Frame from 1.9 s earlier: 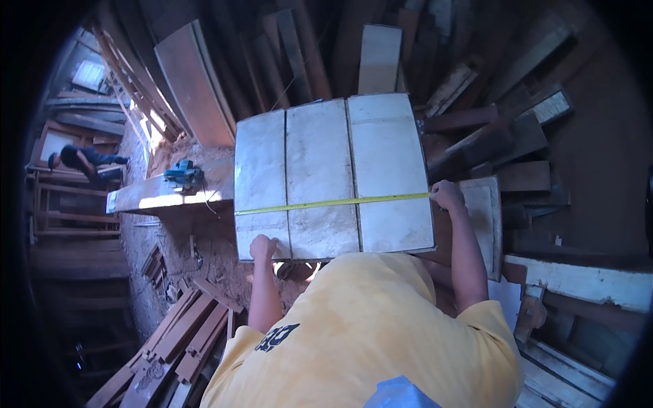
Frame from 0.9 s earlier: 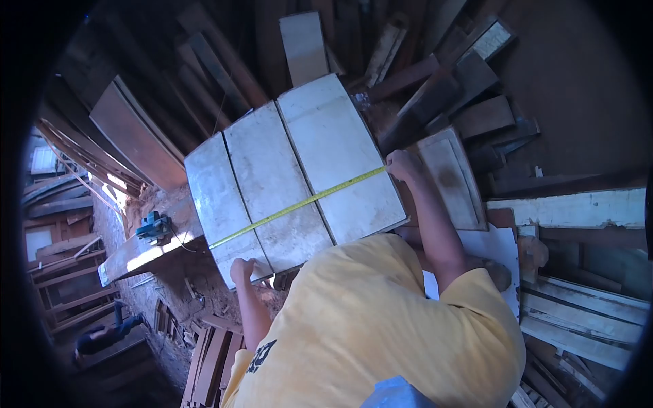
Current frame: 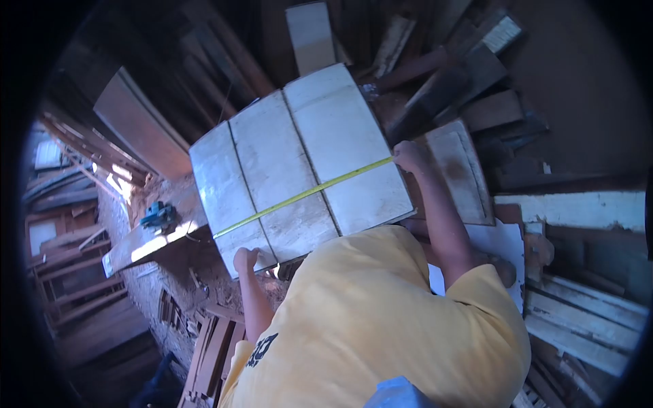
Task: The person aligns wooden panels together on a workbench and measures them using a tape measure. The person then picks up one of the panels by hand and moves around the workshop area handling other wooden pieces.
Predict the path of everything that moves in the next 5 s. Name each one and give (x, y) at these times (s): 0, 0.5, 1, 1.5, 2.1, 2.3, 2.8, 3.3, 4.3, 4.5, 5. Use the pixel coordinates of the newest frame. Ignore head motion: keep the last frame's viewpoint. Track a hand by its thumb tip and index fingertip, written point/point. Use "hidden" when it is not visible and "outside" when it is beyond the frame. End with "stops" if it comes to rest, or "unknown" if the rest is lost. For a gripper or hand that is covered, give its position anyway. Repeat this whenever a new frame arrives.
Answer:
green tape measure with yellow blade: (400, 159) (401, 157) (401, 167) (348, 200) (340, 260) (359, 275) (332, 284) (422, 261) (489, 231) (490, 234) (487, 241)
left hand: (258, 250)/(248, 256) (259, 249)/(251, 255) (256, 252)/(253, 256) (255, 255)/(246, 261) (278, 310)/(271, 305) (286, 320)/(284, 317) (297, 281)/(301, 274) (322, 207)/(324, 210) (303, 216)/(305, 212) stops
right hand: (397, 159)/(398, 158) (396, 159)/(398, 159) (386, 169)/(391, 166) (332, 203)/(338, 203) (326, 255)/(329, 256) (350, 268)/(351, 266) (319, 285)/(322, 275) (414, 253)/(415, 251) (494, 220)/(496, 221) (494, 225)/(494, 228) (490, 227)/(490, 230)

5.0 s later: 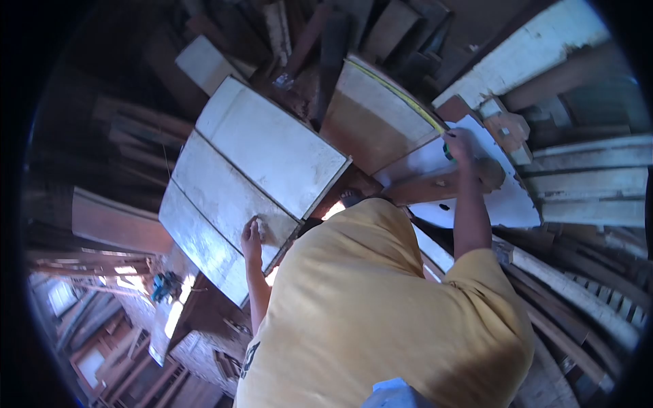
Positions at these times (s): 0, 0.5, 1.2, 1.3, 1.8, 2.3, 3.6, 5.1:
green tape measure with yellow blade: (449, 150) (450, 169) (425, 148) (422, 145) (406, 133) (419, 111) (427, 109) (446, 170)
left hand: (254, 223)/(257, 218) (254, 230)/(254, 224) (294, 326)/(296, 327) (299, 326)/(300, 328) (298, 298)/(302, 297) (307, 299)/(311, 299) (315, 303)/(319, 302) (296, 271)/(294, 273)
right hand: (443, 134)/(446, 137) (443, 156)/(447, 153) (375, 154)/(379, 153) (374, 153)/(378, 149) (395, 127)/(398, 129) (406, 103)/(409, 104) (410, 104)/(413, 96) (428, 168)/(432, 168)

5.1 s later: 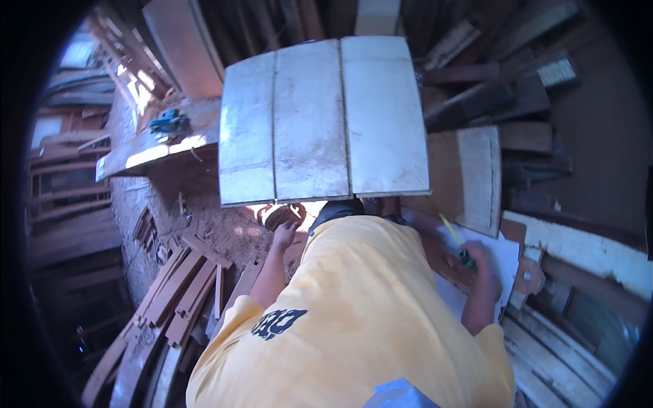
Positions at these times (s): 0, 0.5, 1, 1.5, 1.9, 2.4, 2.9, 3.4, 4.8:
green tape measure with yellow blade: (466, 259) (454, 244) (438, 225) (386, 166) (290, 170) stops
plain white wooden panel: (385, 114) (385, 114) (385, 114) (385, 114) (385, 114) (385, 114) (394, 113) (390, 114) (397, 131)
left hand: (297, 223)/(291, 221) (288, 231)/(285, 231) (268, 222)/(269, 221) (245, 225)/(248, 225) (242, 223)/(245, 222) (248, 235)/(252, 235) (240, 222)/(243, 222) (229, 212)/(229, 211) (197, 156)/(198, 156)
right hand: (460, 247)/(461, 250) (443, 241)/(438, 246) (443, 209)/(437, 212) (368, 165)/(385, 154) (281, 181)/(280, 161) (310, 167)/(322, 149) (399, 184)/(416, 193) (418, 172)/(412, 168) (417, 194)/(424, 194)

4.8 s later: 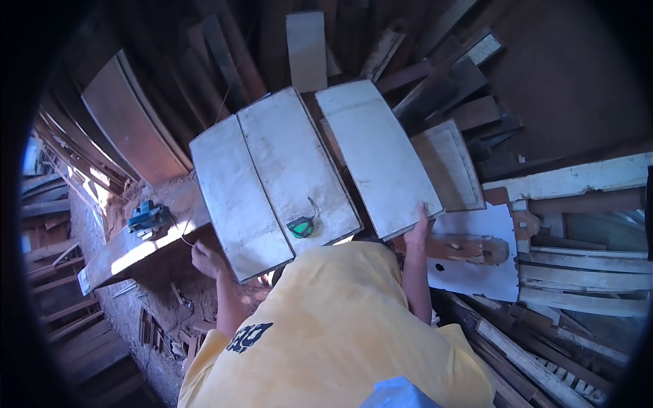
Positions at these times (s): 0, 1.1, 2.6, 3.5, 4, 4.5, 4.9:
green tape measure with yellow blade: (301, 226) (301, 226) (300, 230) (381, 250) (354, 239) (356, 234) (370, 256)
plain white wooden panel: (377, 156) (352, 35) hidden hidden hidden hidden hidden
left hand: (199, 243)/(198, 243) (302, 133)/(291, 121) (257, 218)/(255, 213) (205, 232)/(207, 227) (244, 238)/(243, 235) (237, 256)/(239, 255) (238, 259)/(240, 257)
right hand: (420, 203)/(422, 201) (349, 3)/outside (305, 244)/(286, 223) (370, 247)/(371, 245) (344, 229)/(344, 232) (350, 221)/(350, 223) (366, 241)/(366, 242)

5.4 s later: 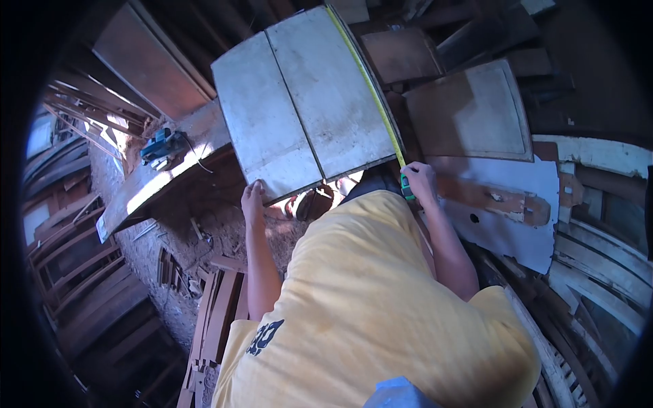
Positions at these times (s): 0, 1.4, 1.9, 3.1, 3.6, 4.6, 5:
green tape measure with yellow blade: (407, 187) (407, 184) (403, 180) (410, 116) (395, 58) (399, 62) (399, 62)
left hand: (256, 182)/(260, 181) (259, 191)/(262, 189) (257, 189)/(260, 186) (253, 194)/(255, 188) (276, 204)/(275, 195) (241, 269)/(240, 263) (236, 311)/(238, 305)
right hand: (405, 169)/(407, 170) (405, 164)/(407, 166) (400, 163)/(398, 166) (397, 102)/(401, 101) (388, 44)/(387, 49) (295, 197)/(299, 201) (288, 174)/(296, 166)

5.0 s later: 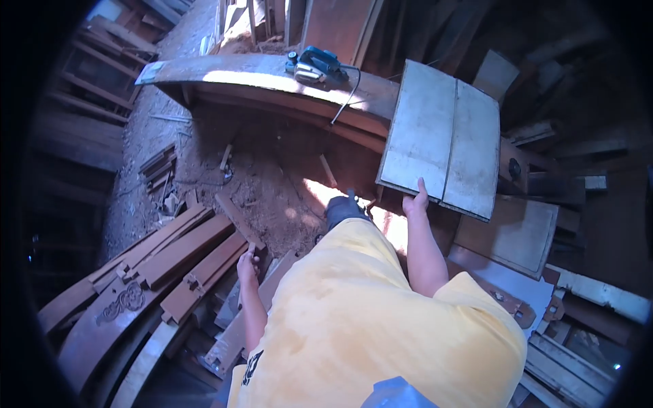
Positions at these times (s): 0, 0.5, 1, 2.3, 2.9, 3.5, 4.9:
white wooden panel with a cross line: (420, 130) (405, 142) (411, 126) (200, 37) (183, 61) (185, 62) (181, 58)
left hand: (250, 253)/(254, 250) (243, 207)/(247, 204) (255, 122)/(258, 123) (188, 23)/(185, 31) (152, 58)/(147, 63) (153, 57)/(155, 58) (154, 52)/(156, 51)
right hand: (422, 178)/(420, 178) (406, 208)/(401, 207) (429, 182)/(437, 184) (207, 44)/(208, 36) (190, 51)/(192, 48) (187, 50)/(189, 47) (199, 48)/(205, 43)

